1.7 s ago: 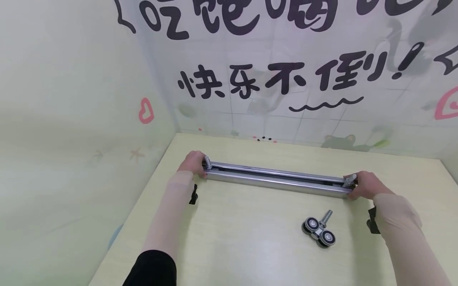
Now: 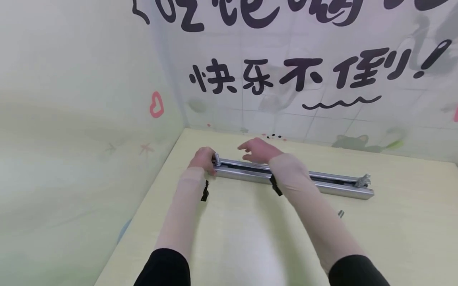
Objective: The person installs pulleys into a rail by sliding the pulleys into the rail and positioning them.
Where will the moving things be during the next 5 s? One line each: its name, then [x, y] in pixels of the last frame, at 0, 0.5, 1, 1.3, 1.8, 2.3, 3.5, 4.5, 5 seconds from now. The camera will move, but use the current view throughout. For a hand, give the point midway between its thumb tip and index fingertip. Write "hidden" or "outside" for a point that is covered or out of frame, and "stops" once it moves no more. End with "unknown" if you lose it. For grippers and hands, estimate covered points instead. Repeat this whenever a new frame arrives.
metal four-wheel pulley with bolt: [218, 161] [218, 161] [217, 162] [217, 162] [217, 162] [222, 162] [239, 165] [258, 168] [266, 168]
right hand: [235, 154] [211, 159] [213, 160] [215, 158] [216, 159] [219, 159] [238, 161] [261, 163] [269, 165]

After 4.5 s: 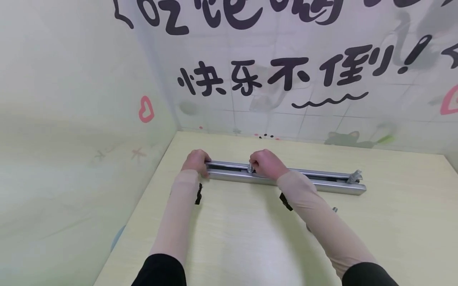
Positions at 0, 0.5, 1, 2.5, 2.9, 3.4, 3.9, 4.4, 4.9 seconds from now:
metal four-wheel pulley with bolt: [250, 168] [258, 168] [266, 170] [287, 171] stops
right hand: [252, 164] [260, 165] [267, 167] [287, 169] [285, 169] [303, 157] [349, 165] [345, 182] [344, 184]

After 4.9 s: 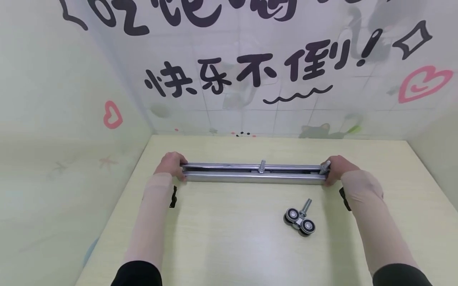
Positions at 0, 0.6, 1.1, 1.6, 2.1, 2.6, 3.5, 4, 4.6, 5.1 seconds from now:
metal four-wheel pulley with bolt: [300, 220] [300, 220] [300, 220] [300, 220] [300, 220] [300, 220] [301, 222] [300, 222] [297, 224] [298, 231]
left hand: [180, 172] [181, 171] [183, 172] [210, 172] [254, 180] [286, 192] [299, 209] [298, 207] [296, 209] [292, 220]

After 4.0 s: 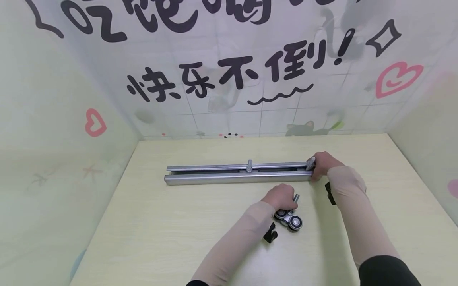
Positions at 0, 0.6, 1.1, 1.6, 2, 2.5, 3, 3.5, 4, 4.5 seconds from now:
metal four-wheel pulley with bolt: [289, 218] [286, 221] [287, 228] [288, 229] [288, 228] [282, 226] [260, 213] [257, 211] [257, 212] [253, 209]
left hand: [285, 204] [283, 207] [279, 218] [279, 225] [281, 225] [274, 221] [253, 208] [248, 208] [249, 208] [244, 205]

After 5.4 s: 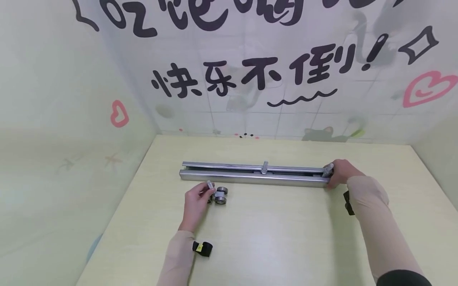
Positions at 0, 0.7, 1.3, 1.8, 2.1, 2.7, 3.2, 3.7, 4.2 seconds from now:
metal four-wheel pulley with bolt: [218, 194] [195, 189] [174, 187] [165, 180] [165, 178] [171, 169] [176, 167] [179, 167] [180, 165]
left hand: [209, 186] [184, 182] [162, 178] [153, 172] [153, 169] [159, 161] [167, 160] [172, 161] [175, 161]

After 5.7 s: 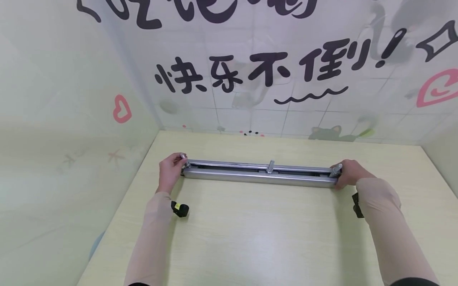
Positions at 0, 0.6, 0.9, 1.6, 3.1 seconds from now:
metal four-wheel pulley with bolt: [186, 162] [190, 162] [192, 161] stops
left hand: [180, 157] [184, 157] [187, 157] stops

